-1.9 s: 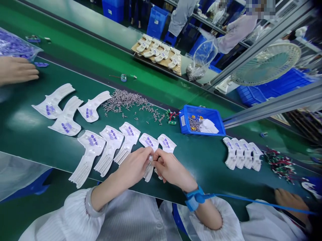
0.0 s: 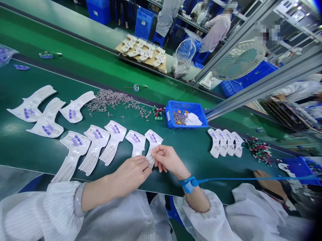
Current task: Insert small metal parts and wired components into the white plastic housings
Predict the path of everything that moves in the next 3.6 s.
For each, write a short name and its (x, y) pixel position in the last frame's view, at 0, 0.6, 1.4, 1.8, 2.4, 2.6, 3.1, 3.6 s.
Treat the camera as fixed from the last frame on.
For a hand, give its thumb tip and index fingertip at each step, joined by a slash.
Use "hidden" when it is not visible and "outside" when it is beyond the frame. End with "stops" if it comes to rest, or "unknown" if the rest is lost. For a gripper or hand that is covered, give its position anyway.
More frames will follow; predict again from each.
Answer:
left hand: (144, 168)/(148, 172) (132, 158)/(135, 165) (102, 143)/(103, 146) (108, 142)/(110, 148) (108, 143)/(110, 148) (109, 143)/(112, 148) (108, 142)/(113, 145) (108, 141)/(113, 145)
right hand: (150, 154)/(153, 156) (137, 131)/(136, 133) (122, 114)/(119, 116) (133, 130)/(128, 132) (125, 144)/(123, 148) (120, 147)/(119, 149) (112, 146)/(115, 148) (113, 148)/(115, 148)

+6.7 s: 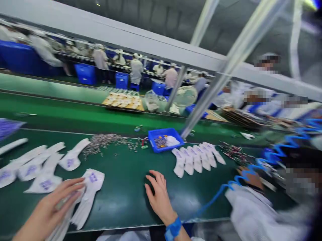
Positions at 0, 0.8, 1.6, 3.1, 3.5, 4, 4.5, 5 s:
white plastic housing with purple print: hidden (116, 186) (125, 182) (125, 182) (125, 182) (130, 176) stops
white plastic housing with purple print: hidden (104, 185) (114, 181) stops
right hand: (149, 184)/(145, 178) (120, 185)/(118, 186) (105, 153)/(101, 147) (131, 154)/(127, 158) (142, 170)/(142, 174) (139, 181)/(140, 182) (140, 181)/(139, 183) (130, 186)/(133, 190)

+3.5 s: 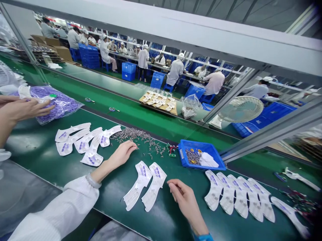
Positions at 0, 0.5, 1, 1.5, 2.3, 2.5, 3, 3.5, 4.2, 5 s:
white plastic housing with purple print: (155, 185) (158, 185) (156, 184) (155, 184) (154, 179) (157, 179) (156, 177) (154, 178) (149, 182) (149, 182)
left hand: (135, 146)/(136, 148) (147, 205)/(149, 212) unknown
right hand: (170, 181)/(167, 185) (164, 192)/(164, 192) (165, 192)/(163, 193) (154, 192)/(156, 198) (148, 189)/(153, 191) (147, 189)/(151, 191) (149, 188)/(151, 189) (152, 188)/(151, 189) (155, 191)/(150, 190) (154, 192)/(151, 197)

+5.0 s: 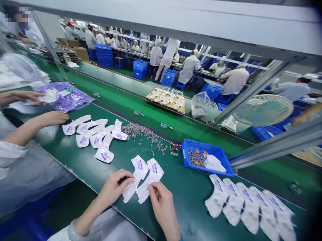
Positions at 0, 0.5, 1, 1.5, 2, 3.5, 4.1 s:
white plastic housing with purple print: (151, 179) (155, 168) (155, 168) (161, 188) (186, 210) stops
white plastic housing with purple print: (136, 177) (141, 167) (136, 177) (147, 187) (162, 201) (160, 196) (160, 194)
left hand: (133, 178)/(135, 180) (134, 173)/(134, 174) (131, 175)/(133, 176) (154, 199)/(152, 192) (166, 201)/(167, 204) (164, 202)/(164, 202) (169, 207)/(171, 214)

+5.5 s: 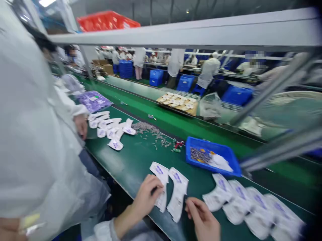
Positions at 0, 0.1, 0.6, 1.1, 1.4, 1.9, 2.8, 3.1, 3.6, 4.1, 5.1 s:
white plastic housing with purple print: (178, 193) (178, 193) (179, 191) (179, 189) (179, 189) (177, 200) (177, 200) (179, 200) (179, 199) (175, 193) (175, 193)
left hand: (164, 191)/(165, 195) (165, 195)/(168, 199) (170, 211)/(178, 215) (171, 210)/(178, 216) (170, 211)/(177, 217) (163, 192)/(167, 194) (155, 145)/(154, 144) (148, 148)/(150, 149) (158, 157)/(162, 155) (156, 154)/(157, 157) (155, 199)/(158, 207)

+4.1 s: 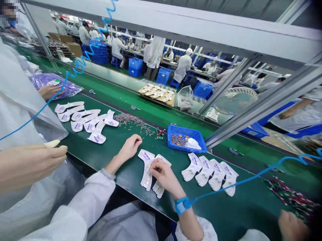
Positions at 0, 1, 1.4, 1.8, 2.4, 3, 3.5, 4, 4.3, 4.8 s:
white plastic housing with purple print: (162, 177) (162, 177) (162, 177) (162, 173) (175, 171) (193, 174) stops
white plastic housing with purple print: (147, 168) (148, 167) (147, 167) (148, 166) (159, 167) (182, 170) (181, 171) (182, 165) stops
left hand: (141, 142)/(142, 145) (143, 182)/(146, 188) (143, 183)/(145, 189) (144, 183)/(146, 188) (155, 180)/(154, 184) (177, 182)/(175, 188) (160, 154)/(160, 158) (117, 146)/(118, 161) (154, 146)/(156, 150) (156, 148)/(155, 150)
right hand: (152, 170)/(152, 174) (149, 171)/(149, 175) (150, 171)/(148, 173) (168, 165)/(165, 166) (174, 178)/(171, 168) (191, 180)/(188, 172) (179, 165)/(175, 160) (164, 150)/(159, 148) (157, 155)/(152, 153) unknown

